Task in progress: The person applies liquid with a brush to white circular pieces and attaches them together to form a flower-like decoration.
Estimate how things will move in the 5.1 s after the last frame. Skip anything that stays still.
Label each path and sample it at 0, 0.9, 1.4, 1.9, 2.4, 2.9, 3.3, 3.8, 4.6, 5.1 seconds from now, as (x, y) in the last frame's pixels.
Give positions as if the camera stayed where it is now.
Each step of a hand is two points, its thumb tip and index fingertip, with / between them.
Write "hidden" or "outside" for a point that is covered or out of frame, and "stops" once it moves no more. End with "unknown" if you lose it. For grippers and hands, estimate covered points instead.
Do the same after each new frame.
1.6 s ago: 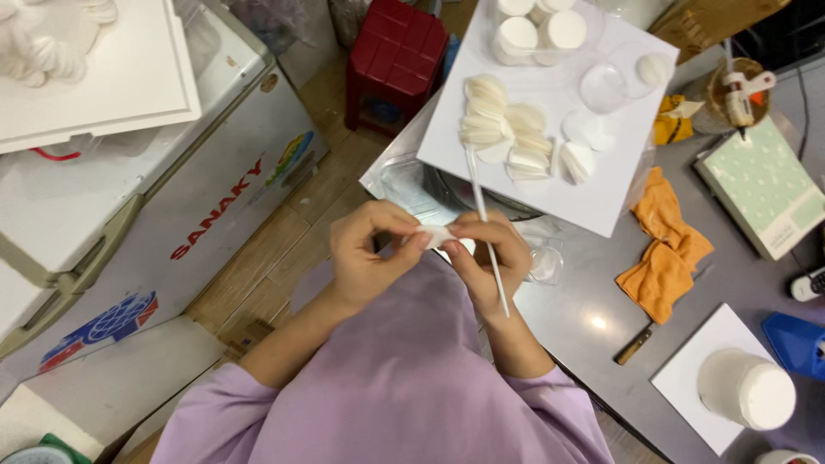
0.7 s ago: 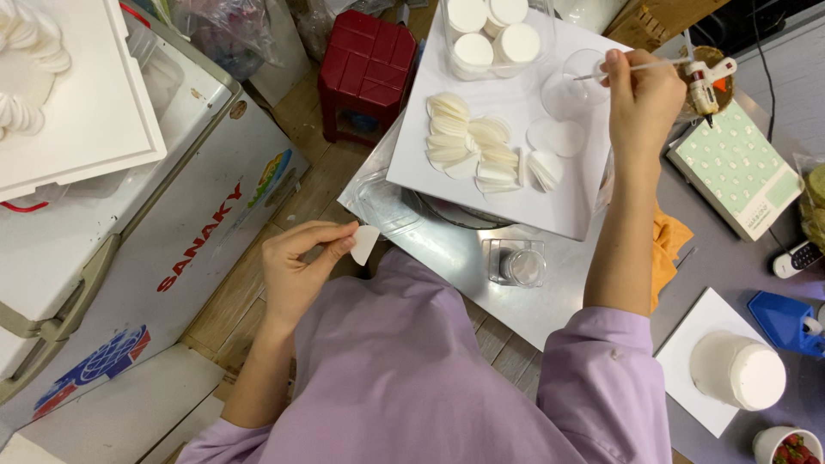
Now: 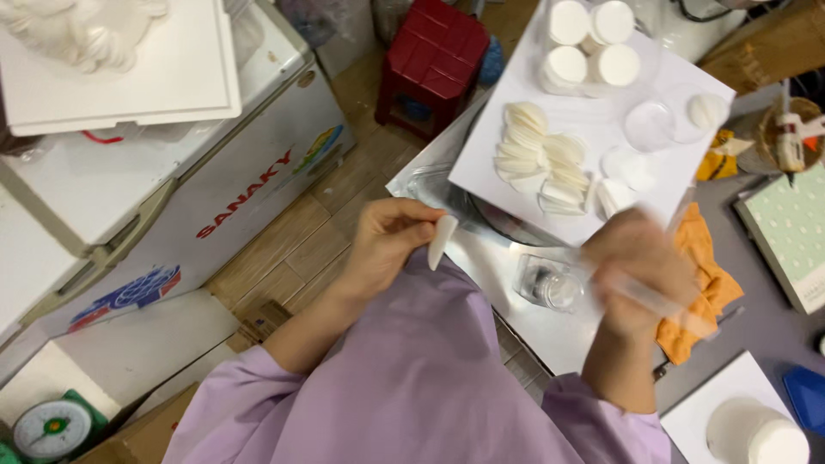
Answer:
thin white paintbrush: (644, 296) (525, 348) (523, 269) (656, 315) (643, 301) (657, 299) stops
folded white paper petal cluster: (441, 241) (443, 257) (482, 280) (629, 297) (603, 292) (622, 287) (621, 287) (622, 287) (622, 288) (630, 287)
white wafer paper circle: hidden hidden hidden hidden (603, 248) (603, 281) (602, 282) (603, 282) (603, 282) hidden
left hand: (435, 227)/(440, 213) (435, 240)/(445, 228) (473, 260)/(469, 248) (574, 220)/(572, 214) (583, 245)/(583, 239) (593, 291)/(592, 288) (594, 293)/(591, 288) (593, 292)/(589, 290) (595, 292)/(590, 291) (612, 303)/(607, 298)
right hand: (600, 267)/(600, 265) (503, 342)/(492, 327) (485, 278)/(486, 260) (626, 302)/(636, 295) (607, 290)/(619, 287) (613, 285)/(620, 272) (613, 283)/(621, 272) (612, 283)/(622, 274) stops

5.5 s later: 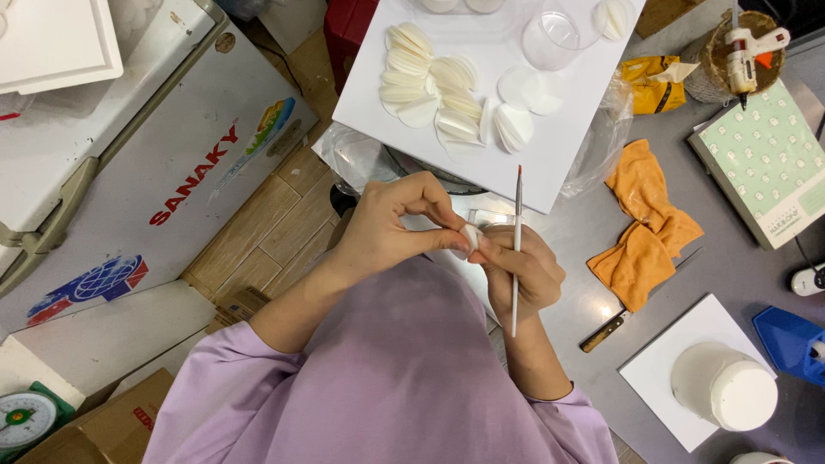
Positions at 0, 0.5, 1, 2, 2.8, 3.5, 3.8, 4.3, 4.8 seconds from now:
thin white paintbrush: (517, 251) (506, 235) (509, 245) (533, 250) (564, 228) (662, 153) (646, 267) (538, 244) (521, 233)
folded white paper petal cluster: (468, 240) (464, 233) (465, 256) (483, 252) (506, 210) (595, 67) stops
folded white paper petal cluster: hidden hidden hidden hidden hidden (420, 116) (418, 119) (422, 194) (442, 222)
left hand: (461, 241)/(446, 222) (469, 225)/(463, 215) (460, 249)/(462, 232) (468, 293)/(478, 225) (479, 257)/(488, 196) (400, 164)/(397, 144) (423, 124)/(405, 114) (407, 186)/(397, 178) (426, 215)/(427, 199)
right hand: (465, 249)/(480, 241) (467, 234)/(473, 216) (474, 251)/(478, 233) (491, 278)/(516, 254) (503, 232)/(552, 217) (682, 145)/(673, 114) (665, 230)/(651, 216) (498, 216)/(501, 185) (469, 218)/(474, 216)

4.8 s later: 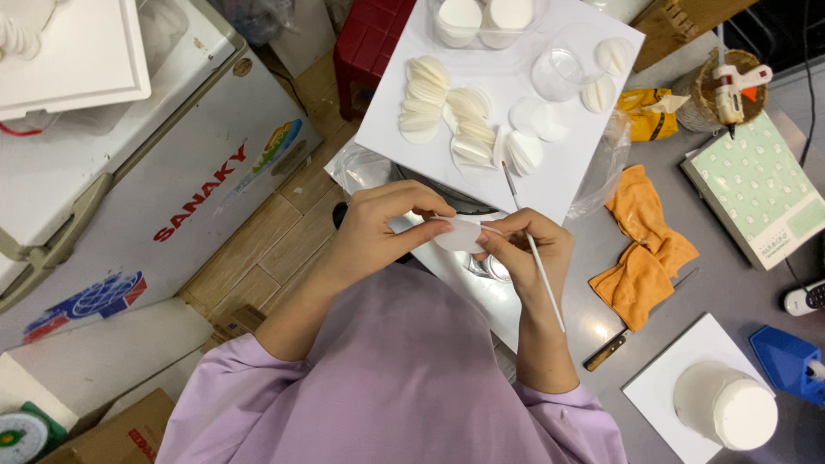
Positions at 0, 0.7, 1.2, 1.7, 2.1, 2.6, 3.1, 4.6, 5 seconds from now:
thin white paintbrush: (532, 245) (582, 178) (572, 145) (609, 165) (546, 219) (530, 213) (530, 216) (548, 260) (529, 257)
folded white paper petal cluster: (459, 233) (433, 206) (424, 203) (445, 184) (452, 203) (449, 210) (445, 215) (482, 251) (443, 233)
white wafer paper circle: hidden (549, 124) (538, 122) (565, 161) (478, 205) (475, 212) (472, 202) hidden hidden
left hand: (445, 226)/(446, 211) (421, 198)/(420, 185) (412, 194)/(412, 181) (430, 176)/(430, 165) (440, 192)/(444, 182) (440, 198)/(445, 190) (442, 206)/(448, 180) (462, 282)/(462, 260) (432, 266)/(423, 193)
right hand: (483, 231)/(487, 229) (565, 132)/(585, 139) (550, 121)/(560, 121) (580, 135)/(592, 113) (499, 205)/(493, 198) (482, 209)/(483, 201) (485, 202)/(490, 192) (496, 249)/(515, 239) (476, 247)/(499, 230)

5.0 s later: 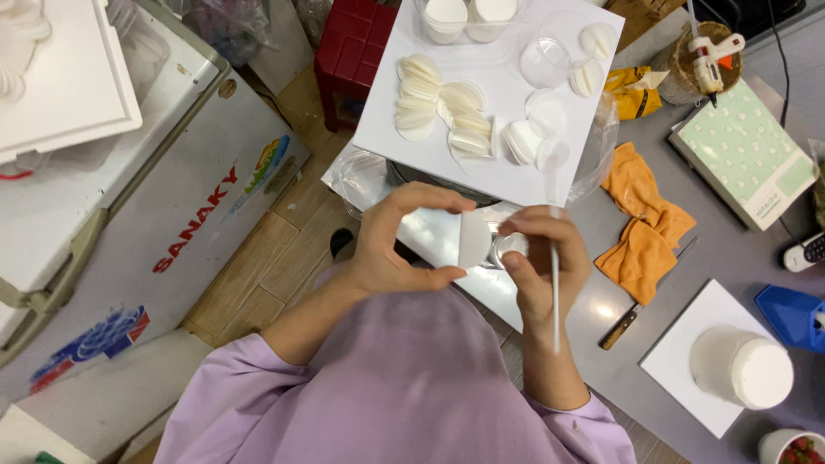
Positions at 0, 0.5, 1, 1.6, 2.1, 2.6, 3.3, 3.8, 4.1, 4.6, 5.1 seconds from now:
thin white paintbrush: (554, 251) (389, 247) (647, 45) (616, 15) (655, 62) (638, 134) (705, 127) (621, 25) (691, 117) (575, 159) (574, 163)
folded white paper petal cluster: (473, 240) (350, 198) (314, 164) (353, 180) (403, 142) (497, 146) (462, 134) (453, 141) (465, 111) (471, 122) (470, 124)
left hand: (464, 273)/(448, 204) (329, 209)/(356, 189) (288, 167)/(307, 159) (331, 184)/(344, 175) (375, 144)/(395, 142) (458, 139)/(481, 139) (443, 128)/(464, 115) (435, 163)/(450, 98) (450, 137)/(483, 70) (464, 110)/(515, 76) (456, 114)/(514, 74)
right hand: (502, 249)/(522, 230) (368, 216)/(366, 209) (630, 44)/(629, 40) (582, 27)/(592, 29) (617, 57)/(610, 64) (567, 139)/(545, 132) (599, 90)/(613, 96) (590, 40)/(604, 31) (596, 94)/(602, 103) (507, 128)/(523, 121) (515, 135)/(523, 134)

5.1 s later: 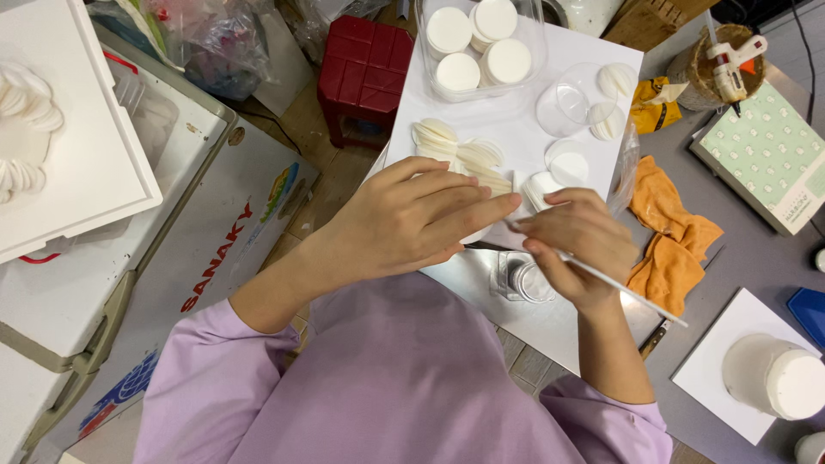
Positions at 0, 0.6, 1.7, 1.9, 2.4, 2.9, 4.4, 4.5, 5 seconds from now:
thin white paintbrush: (586, 267) (637, 269) (649, 296) (582, 283) (570, 270) (569, 267) (542, 274) (529, 279) (520, 297)
folded white paper petal cluster: (474, 235) (487, 241) (607, 259) (532, 264) (510, 233) (512, 232) (486, 250) (472, 262) (459, 272)
white wafer paper circle: hidden hidden hidden (521, 216) (503, 231) (505, 231) hidden hidden hidden
left hand: (459, 216)/(517, 192) (474, 253)/(517, 212) (512, 216)/(506, 214) (510, 208)/(512, 196) (492, 234)/(487, 234) (493, 242)/(491, 238) (486, 258)/(485, 237) (478, 268)/(476, 249) (454, 271)/(457, 254)
right hand: (522, 235)/(531, 230) (617, 247)/(581, 227) (618, 261)/(632, 256) (539, 263)/(553, 255) (519, 242)/(536, 234) (517, 233)/(534, 227) (492, 250)/(508, 247) (476, 264)/(497, 251) (474, 282)/(482, 276)

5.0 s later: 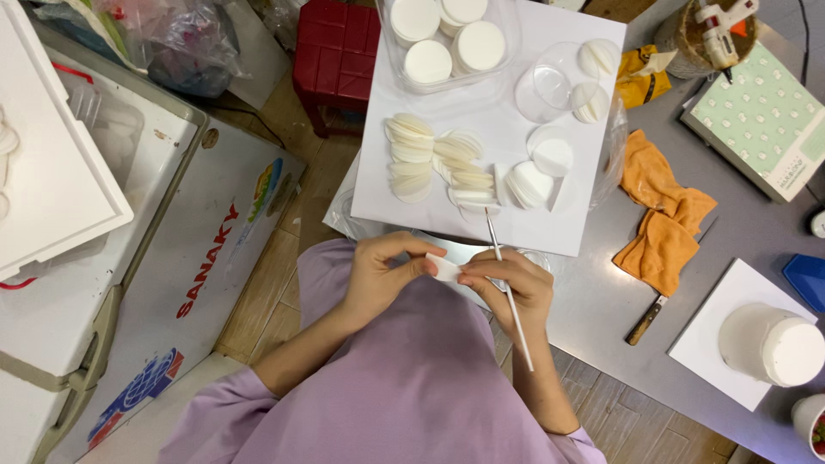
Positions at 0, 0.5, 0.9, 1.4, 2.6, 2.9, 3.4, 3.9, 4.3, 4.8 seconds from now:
thin white paintbrush: (509, 289) (594, 259) (543, 242) (492, 264) (575, 244) (550, 243) (541, 253) (538, 250) (504, 244) (546, 263)
folded white paper petal cluster: (445, 268) (540, 226) (516, 229) (451, 243) (505, 230) (483, 232) (466, 232) (475, 250) (492, 276) (490, 254)
white wafer paper circle: (411, 189) (415, 189) (410, 178) (444, 243) (468, 225) (466, 231) (451, 226) hidden hidden hidden
left hand: (440, 267)/(441, 250) (414, 198)/(402, 194) (407, 191)/(397, 191) (451, 258)/(454, 225) (466, 221)/(472, 204) (461, 222)/(471, 207) (456, 222)/(452, 178) (466, 248)/(484, 235) (458, 281)/(464, 269) (467, 287)/(460, 263)
right hand: (461, 277)/(469, 270) (556, 232)/(566, 224) (509, 225)/(522, 215) (460, 244)/(468, 236) (521, 235)/(531, 218) (500, 231)/(504, 216) (488, 248)/(491, 228) (505, 242)/(502, 238) (536, 259)/(507, 254) (494, 255)/(507, 226)

